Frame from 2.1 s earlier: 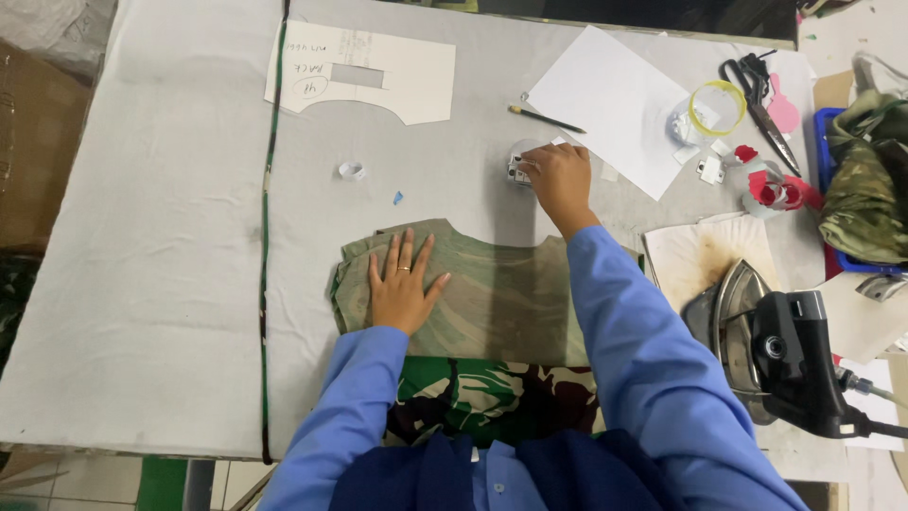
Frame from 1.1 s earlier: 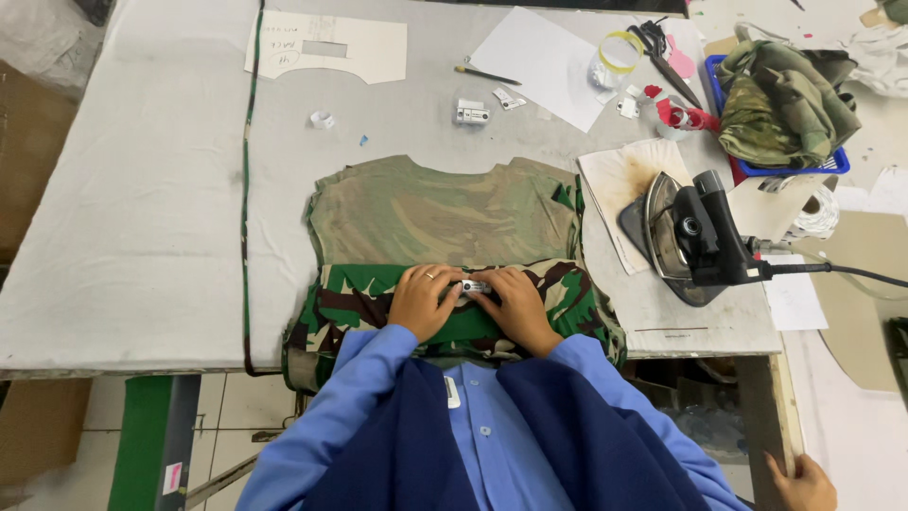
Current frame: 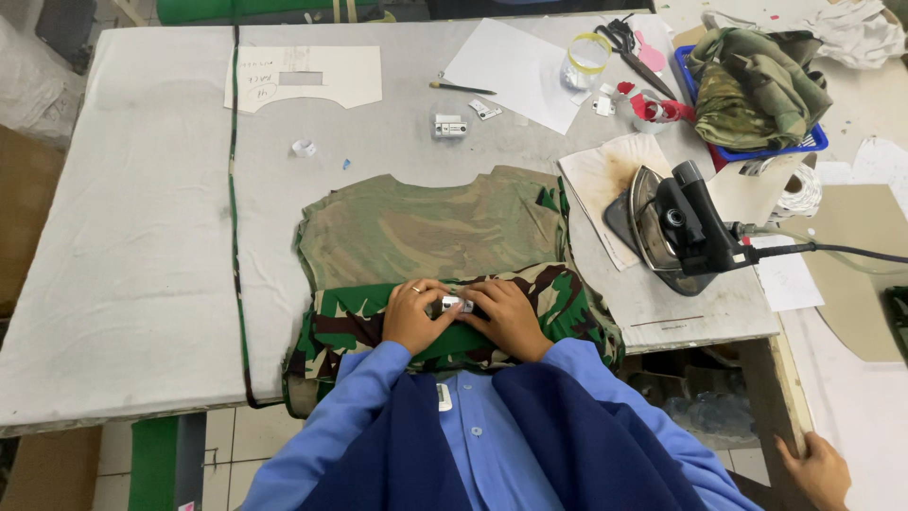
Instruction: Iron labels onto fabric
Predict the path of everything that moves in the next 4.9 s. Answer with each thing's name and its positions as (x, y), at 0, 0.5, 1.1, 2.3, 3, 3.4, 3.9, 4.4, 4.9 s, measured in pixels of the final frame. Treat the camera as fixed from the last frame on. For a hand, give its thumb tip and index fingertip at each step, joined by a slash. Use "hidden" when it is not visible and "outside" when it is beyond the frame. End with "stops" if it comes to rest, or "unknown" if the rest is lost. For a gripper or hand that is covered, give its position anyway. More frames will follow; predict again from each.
left hand: (459, 307)/(447, 304) (455, 310)/(448, 308) (456, 313)/(449, 309) (458, 313)/(451, 310) (455, 304)/(448, 301) (452, 302)/(448, 299) (450, 304)/(448, 295) (443, 296)/(437, 298) (439, 303)/(436, 301)
right hand: (459, 313)/(461, 293) (456, 313)/(457, 295) (457, 312)/(457, 298) (460, 312)/(462, 297) (466, 301)/(462, 289) (463, 298)/(462, 290) (471, 289)/(469, 283) (478, 288)/(472, 286) (475, 297)/(478, 289)

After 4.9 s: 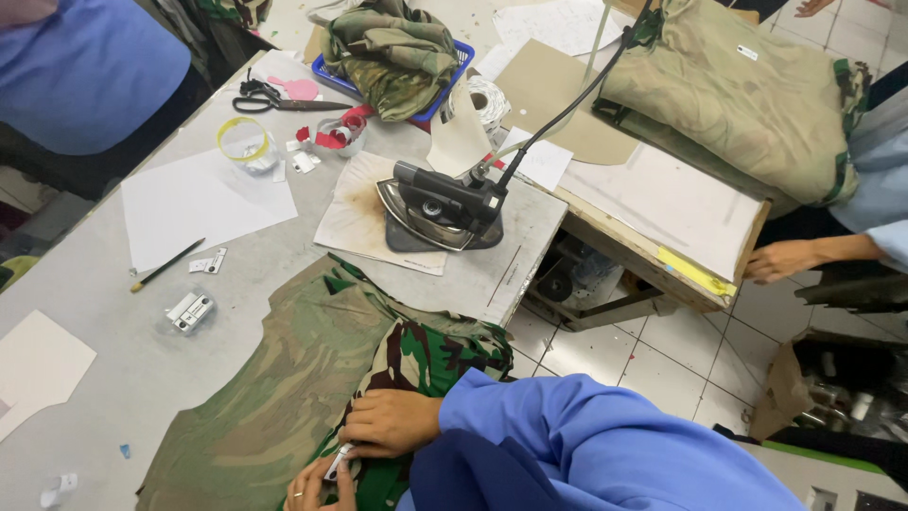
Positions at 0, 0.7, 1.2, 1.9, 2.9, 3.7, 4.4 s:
black and steel steam iron: (437, 207) (437, 207) (437, 207) (437, 207) (437, 207) (437, 207) (335, 296)
small white size label: (339, 461) (335, 466) (334, 465) hidden (253, 421) stops
left hand: (340, 458)/(336, 458) (343, 459)/(338, 458) (344, 458)/(343, 456) (297, 472)/(267, 458) (250, 442)/(169, 470) (256, 435)/(177, 462) outside
right hand: (347, 457)/(346, 441) (346, 451)/(345, 445) (345, 450)/(343, 444) (318, 309)/(322, 305) (273, 405)/(284, 370) (274, 407)/(282, 370) (307, 313)/(314, 279)

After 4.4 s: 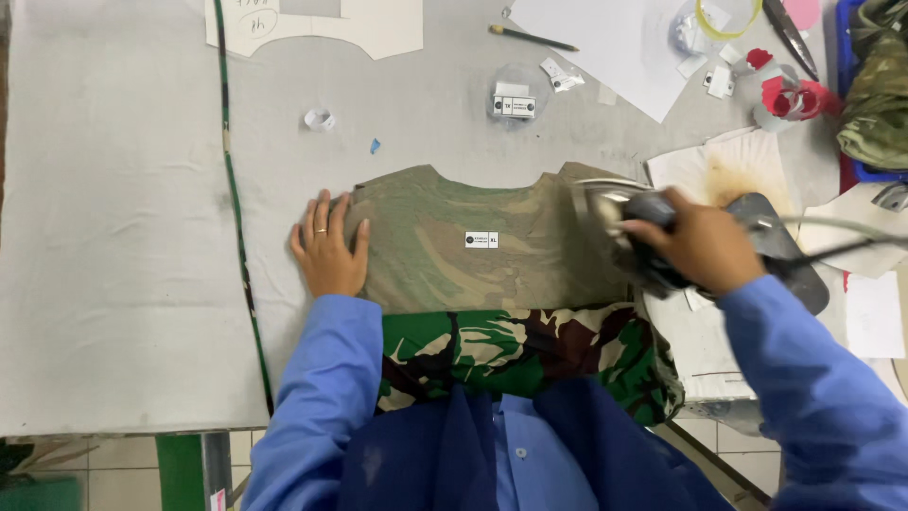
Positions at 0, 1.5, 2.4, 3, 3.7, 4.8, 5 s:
black and steel steam iron: (650, 238) (782, 272) stops
small white size label: hidden hidden hidden (517, 102) (510, 101) (480, 254) (479, 262)
camouflage shirt panel: hidden (501, 339) (486, 261) (478, 251) stops
left hand: (365, 223)/(347, 197) (492, 349)/(479, 334) (383, 204)/(374, 202) (387, 206)/(335, 180) (453, 250)/(436, 207) (470, 242)/(476, 245) (476, 245)/(480, 249)
right hand: (626, 229)/(655, 205) (524, 327)/(538, 322) (610, 204)/(617, 199) (579, 132)/(587, 105) (523, 115)/(524, 84) (489, 252)/(484, 234) (490, 255)/(478, 235)

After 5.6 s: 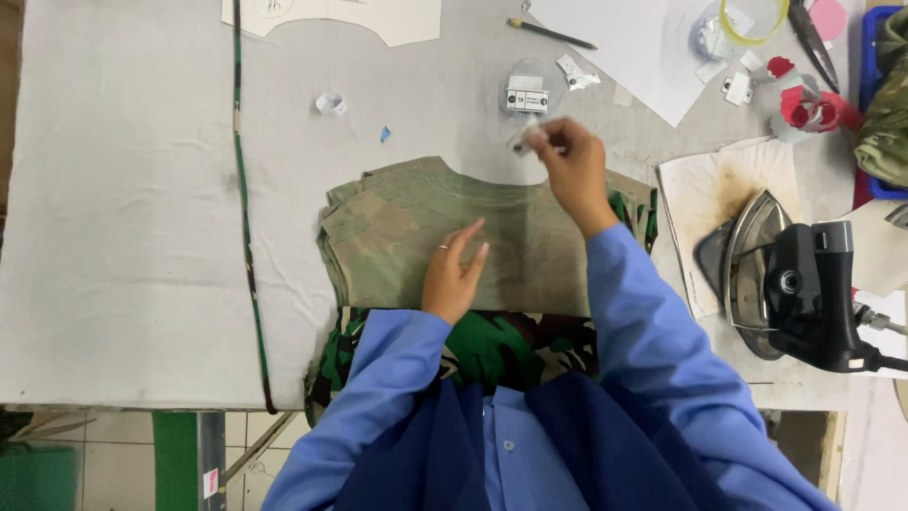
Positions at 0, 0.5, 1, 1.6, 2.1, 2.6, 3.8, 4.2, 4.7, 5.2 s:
black and steel steam iron: (789, 284) (789, 284) (789, 284) (789, 284) (748, 252) (523, 235) (793, 286) stops
small white size label: (525, 139) (530, 101) (530, 101) (530, 101) (530, 101) (530, 101) hidden hidden hidden hidden
camouflage shirt panel: hidden hidden hidden hidden hidden hidden (509, 386) (515, 378) (500, 380) (499, 252)
left hand: (484, 247)/(482, 221) (427, 234)/(393, 197) (474, 242)/(422, 191) (454, 232)/(417, 194) (372, 197)/(362, 178) (336, 204)/(333, 186) (516, 398)/(508, 362) (499, 377)/(505, 362) (392, 377)/(408, 359) (403, 200)/(386, 193)
right hand: (525, 140)/(528, 143) (504, 235)/(506, 226) (501, 238)/(533, 224) (594, 222)/(623, 200) (712, 213)/(746, 193) (480, 256)/(490, 212) (517, 377)/(526, 370) (528, 373)/(517, 360) (618, 388)/(592, 366) (586, 206)/(605, 203)

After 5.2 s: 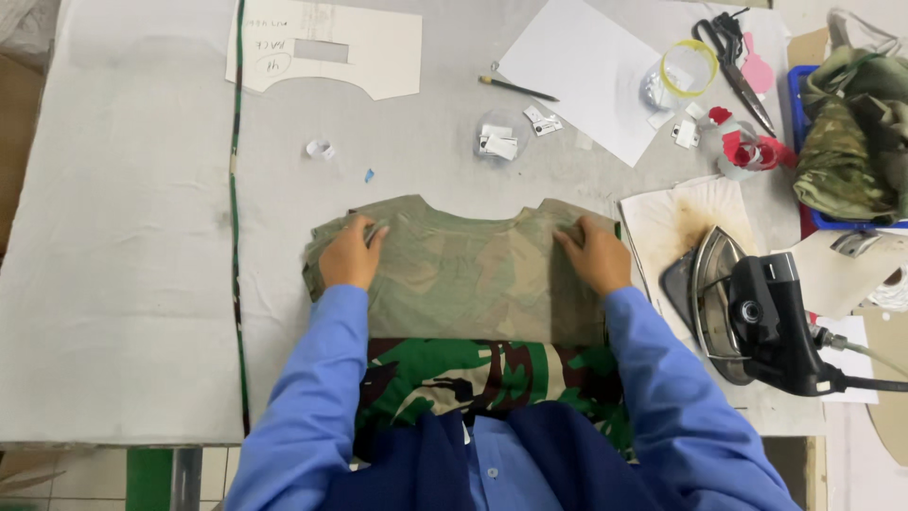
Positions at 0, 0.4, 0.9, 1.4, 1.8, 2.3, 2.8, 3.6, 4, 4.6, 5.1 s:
black and steel steam iron: (752, 312) (752, 312) (752, 312) (752, 312) (752, 312) (752, 312) (752, 312) (752, 312) (752, 312) (752, 312) (604, 266)
small white size label: hidden hidden hidden (488, 133) (480, 224) (467, 263) (465, 273) (473, 261) stops
left hand: (385, 232)/(370, 227) (382, 217)/(365, 212) (415, 248)/(390, 210) (396, 242)/(368, 209) (472, 231)/(473, 224) (469, 268)/(462, 256) (462, 265)/(460, 257) (453, 264)/(405, 222) (457, 268)/(407, 221) (384, 240)/(342, 215) (345, 239)/(322, 220)
right hand: (556, 237)/(574, 235) (575, 219)/(594, 213) (504, 148)/(502, 141) (504, 144)/(500, 137) (474, 233)/(483, 219) (530, 256)/(531, 245) (543, 221)/(541, 219) (485, 265)/(507, 253) (486, 262)/(510, 250) (707, 226)/(741, 212) (573, 258)/(592, 241)

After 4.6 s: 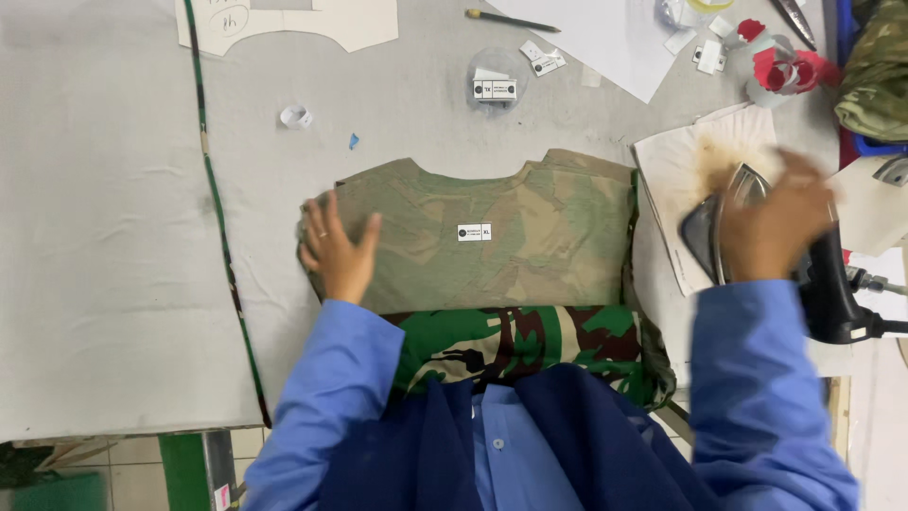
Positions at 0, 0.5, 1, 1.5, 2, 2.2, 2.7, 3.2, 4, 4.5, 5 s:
black and steel steam iron: (783, 263) (617, 228) (547, 223) (755, 232) (762, 246) stops
camouflage shirt panel: hidden hidden hidden hidden (498, 363) (500, 370) (497, 372) (485, 359) (500, 373) (480, 259) (475, 246)
left hand: (377, 217)/(330, 192) (337, 219)/(309, 200) (316, 221)/(296, 208) (338, 224)/(310, 215) (492, 385)/(491, 350) (488, 373)/(492, 363) (483, 361)/(484, 348) (422, 360)/(434, 344) (413, 368)/(405, 362) (373, 229)/(352, 214) (376, 197)/(355, 194)
right hand: (734, 171)/(775, 152) (583, 223)/(604, 201) (498, 216)/(513, 186) (754, 186)/(794, 168) (517, 371)/(519, 365) (517, 379)/(527, 356) (509, 400)/(522, 366) (556, 372)/(551, 363) (589, 381)/(607, 375) (582, 204)/(589, 186) (568, 181)/(570, 181)

